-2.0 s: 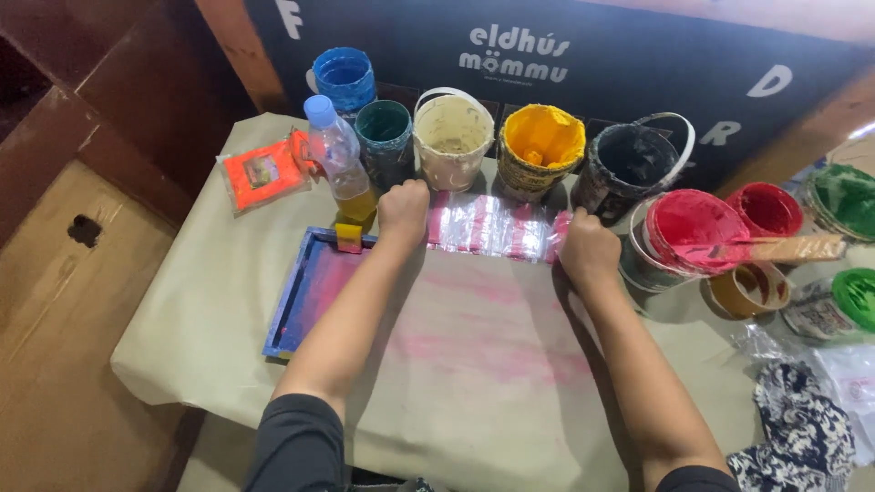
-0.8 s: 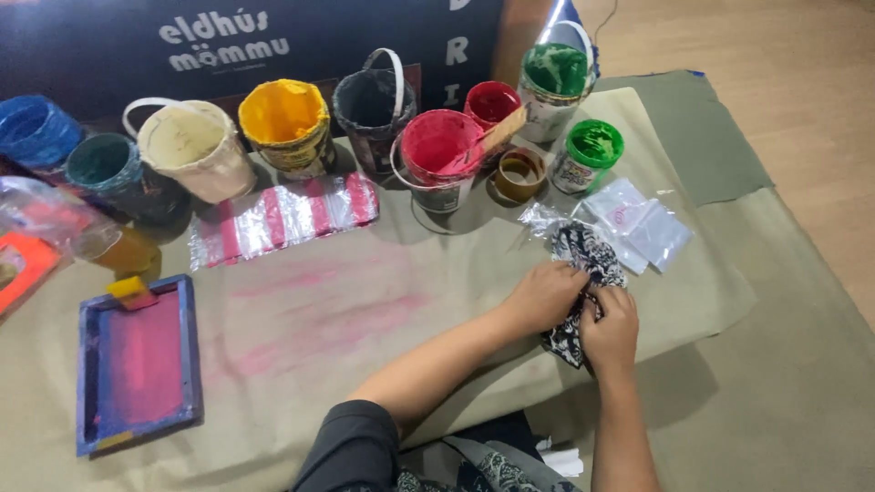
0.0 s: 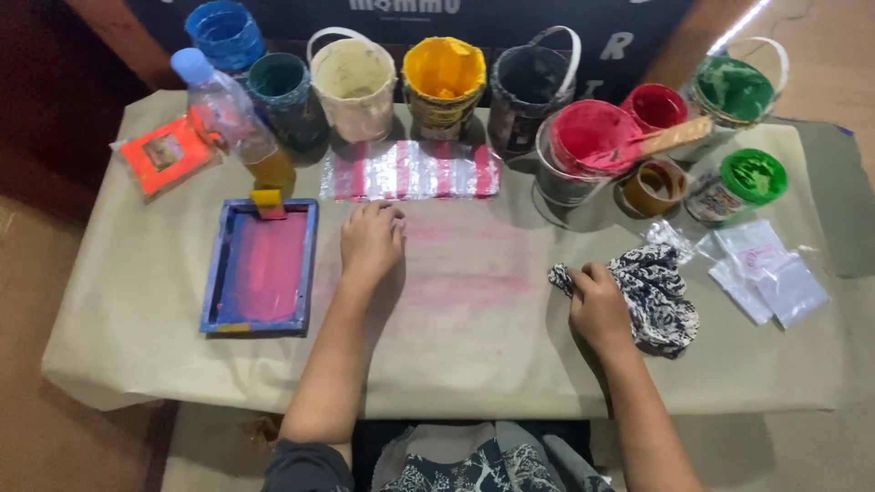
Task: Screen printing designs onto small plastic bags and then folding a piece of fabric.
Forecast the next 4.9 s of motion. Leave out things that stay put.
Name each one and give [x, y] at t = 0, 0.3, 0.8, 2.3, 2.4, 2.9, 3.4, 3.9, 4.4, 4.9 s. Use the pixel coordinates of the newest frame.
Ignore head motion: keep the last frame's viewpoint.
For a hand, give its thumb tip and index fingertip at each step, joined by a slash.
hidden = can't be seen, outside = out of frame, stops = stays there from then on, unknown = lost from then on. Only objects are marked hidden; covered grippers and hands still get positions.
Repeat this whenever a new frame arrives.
black and white patterned cloth: [643, 297] [591, 259] [542, 233] [561, 233] [563, 233] [569, 235] [568, 238] [571, 242] [571, 243] [563, 243]
left hand: [400, 227]/[401, 220] [398, 226]/[402, 219] [440, 246]/[456, 224] [459, 243]/[483, 236] [454, 240]/[481, 229] [464, 228]/[472, 224] [464, 242]/[486, 231] [458, 243]/[483, 230] [460, 245]/[481, 233] [444, 230]/[460, 215]
right hand: [578, 287]/[569, 275] [530, 249]/[518, 240] [469, 230]/[463, 226] [498, 249]/[490, 244] [497, 244]/[486, 238] [517, 230]/[504, 215] [504, 249]/[494, 252] [511, 247]/[489, 244] [514, 245]/[491, 245] [484, 247]/[464, 236]

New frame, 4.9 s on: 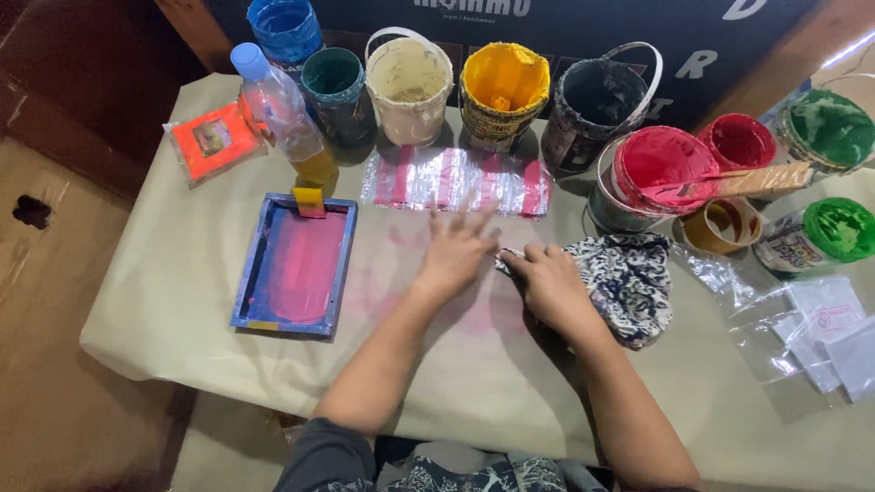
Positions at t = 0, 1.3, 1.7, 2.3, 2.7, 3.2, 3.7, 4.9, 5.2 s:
black and white patterned cloth: [612, 284] [548, 270] [563, 267] [549, 269] [564, 268] [568, 270] [551, 267] [549, 271] [556, 274]
left hand: [483, 251]/[502, 237] [430, 242]/[433, 239] [462, 265]/[474, 263] [419, 239]/[430, 248] [445, 252]/[459, 257] [438, 246]/[449, 251] [441, 235]/[450, 238] [449, 270]/[452, 263] [470, 270]/[477, 266]
right hand: [524, 274]/[503, 259] [453, 263]/[434, 252] [511, 265]/[485, 265] [456, 261]/[438, 251] [515, 271]/[490, 269] [485, 270]/[461, 264] [486, 244]/[476, 236] [497, 274]/[478, 275] [523, 266]/[497, 273]

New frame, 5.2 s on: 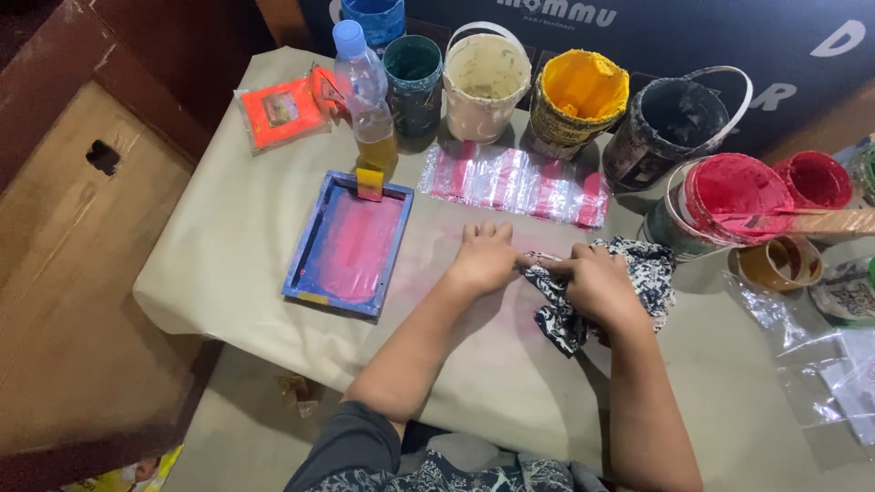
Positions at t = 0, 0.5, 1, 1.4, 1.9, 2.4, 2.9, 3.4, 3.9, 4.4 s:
black and white patterned cloth: [608, 287] [591, 287] [609, 289] [620, 295] [582, 283] [538, 281] [543, 296] [543, 309] [579, 329] [652, 363]
left hand: [519, 271]/[526, 268] [473, 249]/[484, 254] [524, 276]/[529, 271] [522, 261]/[530, 258] [466, 247]/[476, 246] [423, 272]/[429, 269] [434, 326]/[448, 315] [423, 335]/[437, 311] [521, 329]/[527, 320] [586, 347]/[594, 333]
right hand: [575, 275]/[546, 278] [521, 272]/[495, 256] [576, 282]/[565, 282] [572, 280]/[536, 265] [508, 266]/[487, 247] [465, 292]/[438, 265] [492, 351]/[461, 313] [458, 338]/[443, 311] [544, 342]/[535, 313] [607, 367]/[609, 328]

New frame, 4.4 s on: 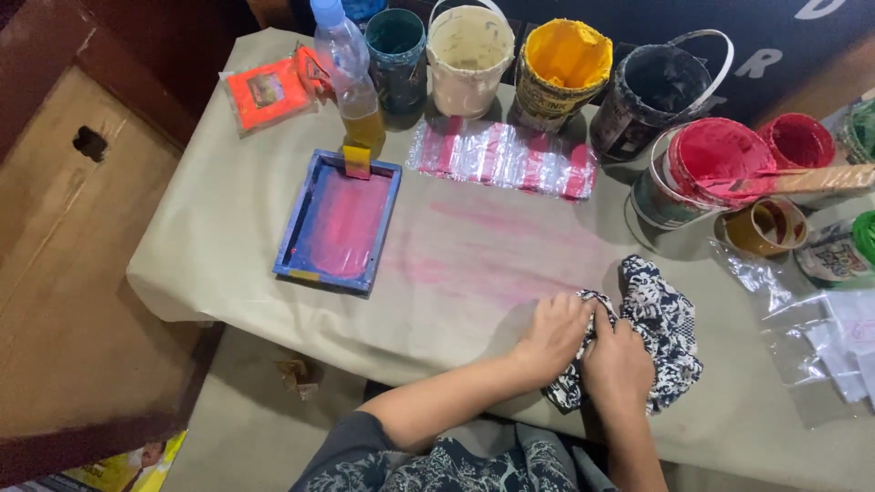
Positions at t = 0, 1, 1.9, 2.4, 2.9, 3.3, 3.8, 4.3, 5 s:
black and white patterned cloth: [640, 335] [585, 333] [587, 332] [639, 341] [600, 332] [571, 323] [629, 337] [694, 369] [630, 358]
left hand: [575, 321]/[583, 308] [488, 320]/[499, 302] [488, 309]/[505, 290] [565, 326]/[577, 301] [488, 299]/[500, 285] [453, 300]/[468, 281] [556, 318]/[566, 304] [629, 345]/[637, 323] [513, 336]/[525, 302]
right hand: [596, 341]/[598, 303] [509, 339]/[501, 303] [523, 334]/[509, 292] [603, 348]/[590, 303] [525, 323]/[505, 290] [498, 313]/[474, 283] [596, 346]/[572, 308] [651, 354]/[651, 320] [555, 354]/[535, 307]

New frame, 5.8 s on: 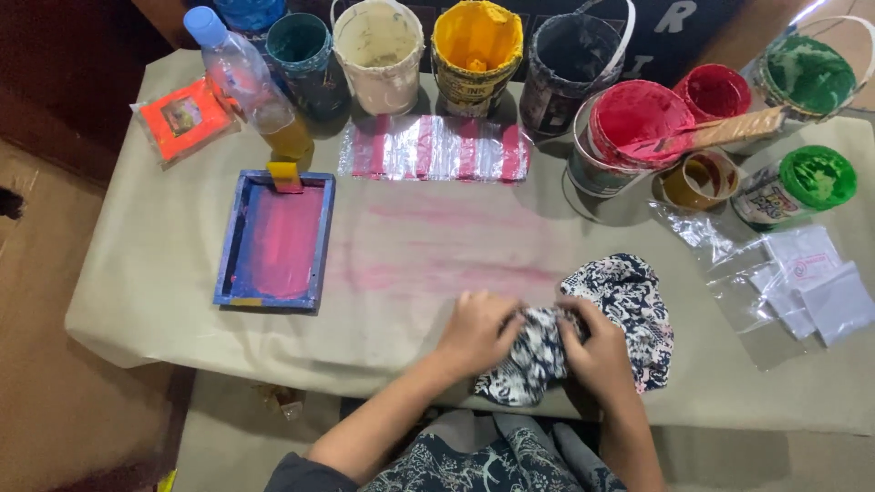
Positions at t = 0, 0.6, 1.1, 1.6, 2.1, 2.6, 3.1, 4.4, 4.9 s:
black and white patterned cloth: [595, 331] [606, 325] [594, 327] [560, 324] [573, 325] [592, 323] [608, 329] [560, 316] [617, 327]
left hand: [521, 323]/[521, 311] [509, 328]/[527, 293] [469, 320]/[485, 292] [440, 321]/[453, 293] [472, 314]/[479, 296] [501, 317]/[508, 302] [514, 321]/[531, 296] [452, 305]/[467, 273] [529, 304]/[545, 282]
right hand: [560, 322]/[553, 308] [549, 335]/[538, 292] [516, 327]/[495, 294] [482, 322]/[462, 298] [507, 322]/[490, 295] [540, 324]/[519, 296] [556, 331]/[539, 300] [494, 305]/[474, 273] [568, 316]/[550, 282]

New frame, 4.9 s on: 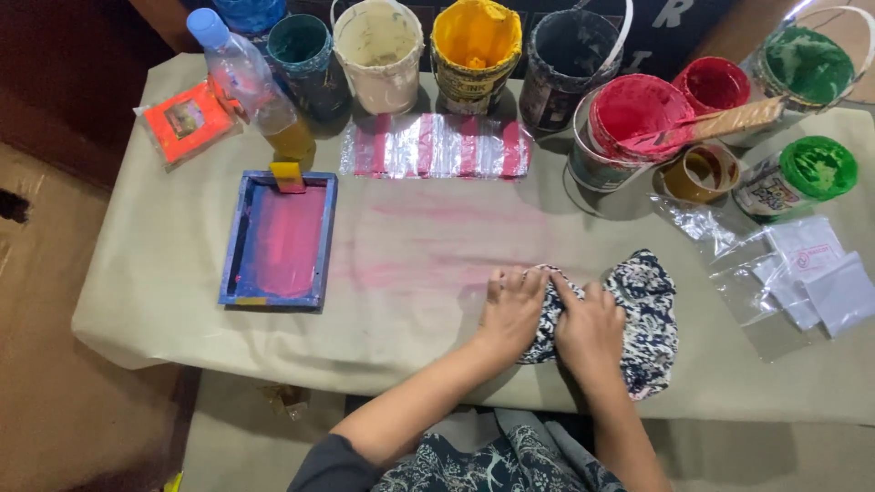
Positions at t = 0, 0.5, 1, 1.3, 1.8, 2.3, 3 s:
black and white patterned cloth: [619, 321] [628, 332] [557, 316] [531, 304] [603, 299] [627, 275] [616, 281]
left hand: [531, 300]/[547, 278] [523, 302]/[541, 278] [433, 297]/[446, 265] [415, 298]/[425, 263] [516, 277]/[533, 252] [532, 236]/[538, 223] [519, 242]/[527, 224]
right hand: [570, 311]/[552, 278] [562, 312]/[550, 276] [475, 298]/[458, 266] [451, 290]/[430, 261] [558, 283]/[540, 248] [564, 239]/[550, 209] [547, 243]/[537, 212]

